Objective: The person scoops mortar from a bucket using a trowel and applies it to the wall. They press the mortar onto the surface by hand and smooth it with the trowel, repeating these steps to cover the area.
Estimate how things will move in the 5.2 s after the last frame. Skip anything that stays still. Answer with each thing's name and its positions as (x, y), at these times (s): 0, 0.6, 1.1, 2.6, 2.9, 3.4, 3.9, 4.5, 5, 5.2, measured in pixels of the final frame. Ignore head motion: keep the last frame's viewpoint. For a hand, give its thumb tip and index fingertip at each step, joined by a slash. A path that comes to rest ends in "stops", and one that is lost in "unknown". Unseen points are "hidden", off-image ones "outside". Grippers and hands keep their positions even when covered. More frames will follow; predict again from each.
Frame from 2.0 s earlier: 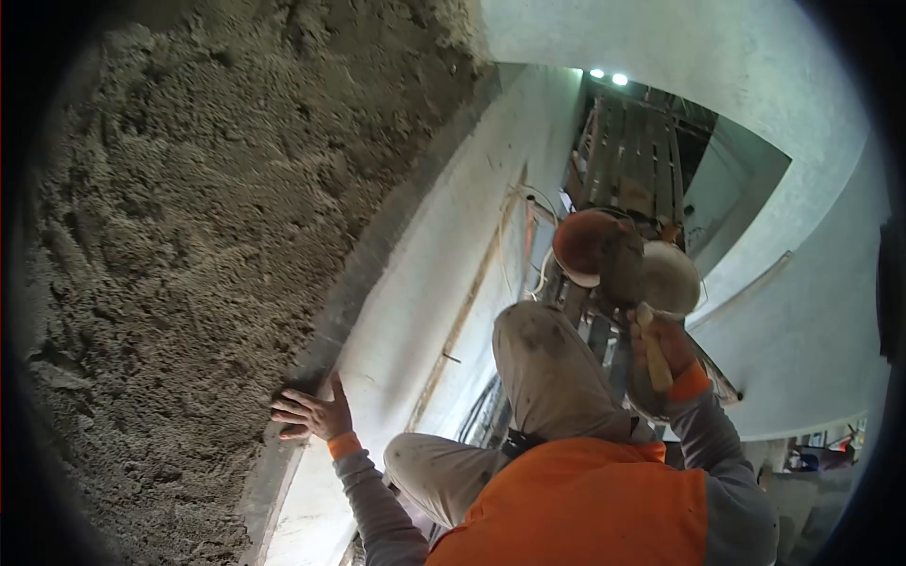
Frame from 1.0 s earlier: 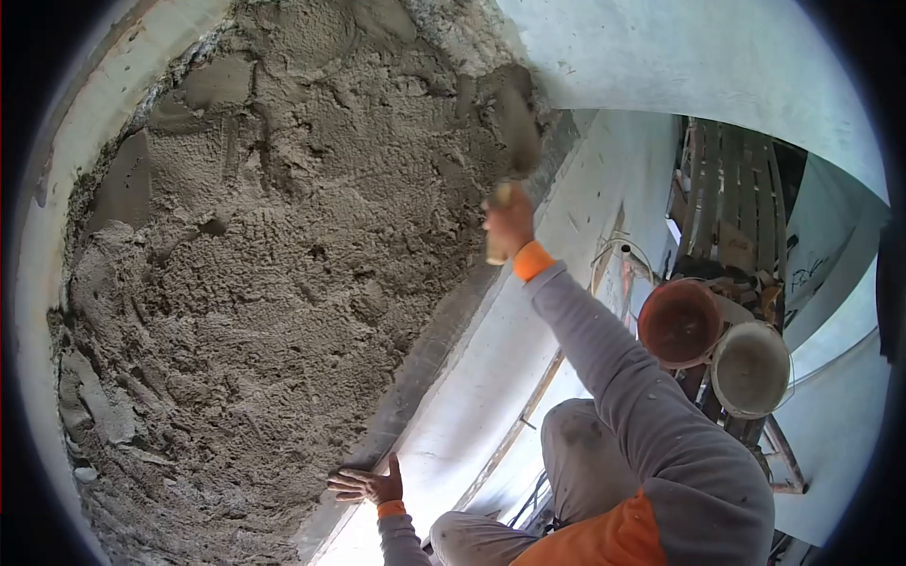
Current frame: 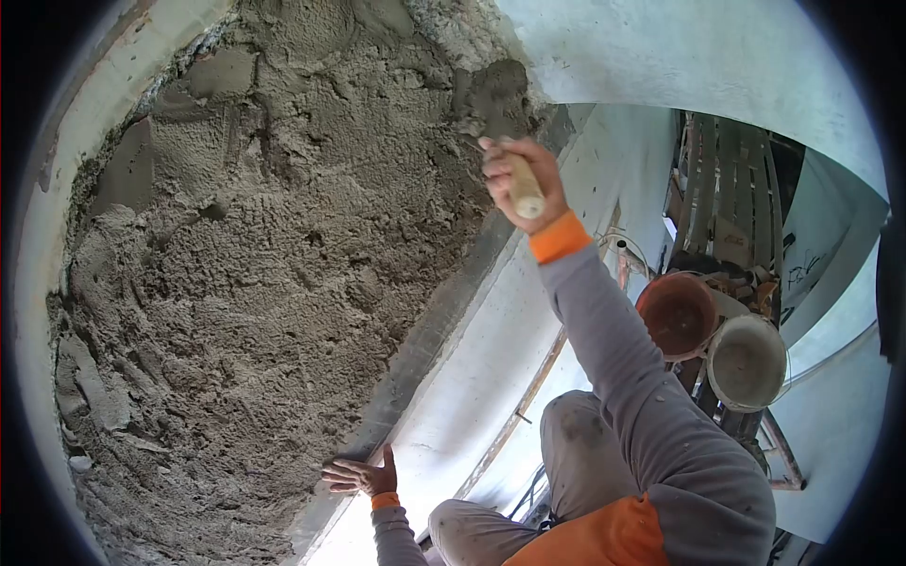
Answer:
trowel with wooden handle: (503, 141) (531, 161) (536, 136) (569, 120) (521, 184) (534, 161) (542, 170) (554, 172) stops
right hand: (508, 143)/(493, 141) (534, 213)/(542, 187) (520, 159)/(527, 156) (519, 138)/(536, 125) (509, 219)/(519, 200) (519, 186)/(525, 184) (530, 192)/(532, 190) (539, 196)/(545, 193) (538, 187)/(545, 186) (537, 193)/(542, 193)

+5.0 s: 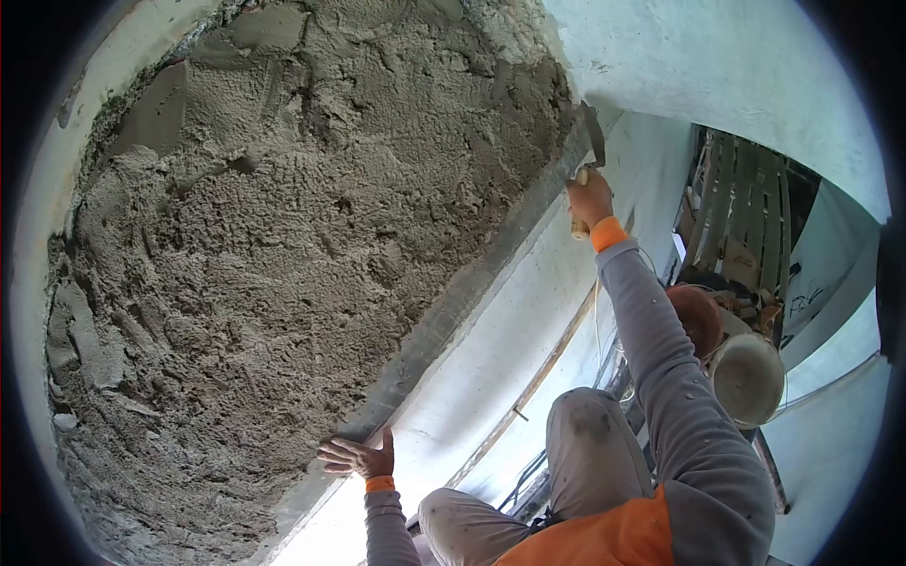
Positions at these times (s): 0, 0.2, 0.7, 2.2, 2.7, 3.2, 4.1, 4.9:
trowel with wooden handle: (587, 167) (582, 169) (547, 139) (589, 127) (582, 156) (570, 179) (548, 162) (549, 181)
right hand: (567, 184)/(574, 184) (566, 189)/(571, 190) (531, 140)/(532, 146) (589, 157)/(591, 152) (580, 172)/(584, 173) (570, 204)/(573, 205) (553, 181)/(558, 185) (527, 205)/(535, 198)

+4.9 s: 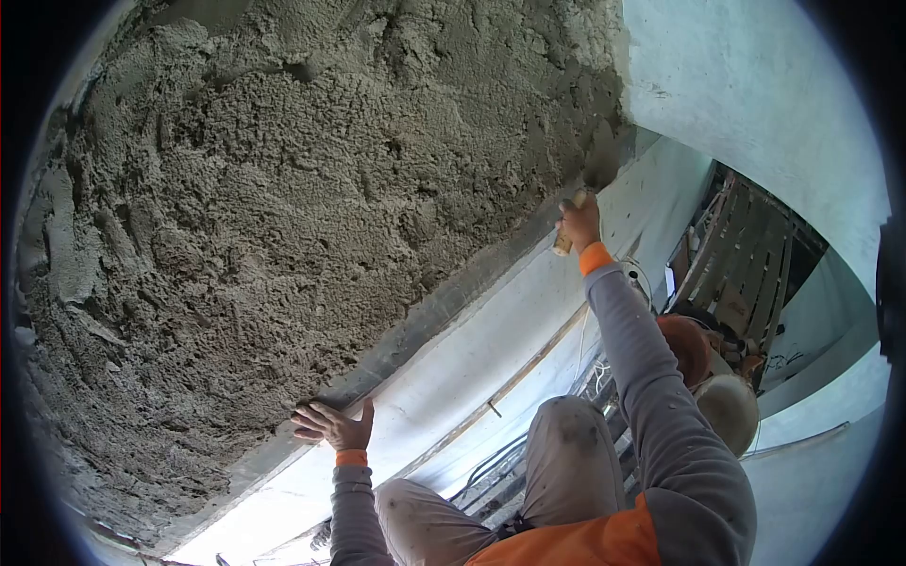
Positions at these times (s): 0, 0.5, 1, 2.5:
trowel with wooden handle: (589, 184) (579, 167) (584, 163) (679, 530)
right hand: (562, 201)/(571, 196) (600, 178)/(579, 158) (567, 200)/(582, 175) (687, 553)/(691, 551)

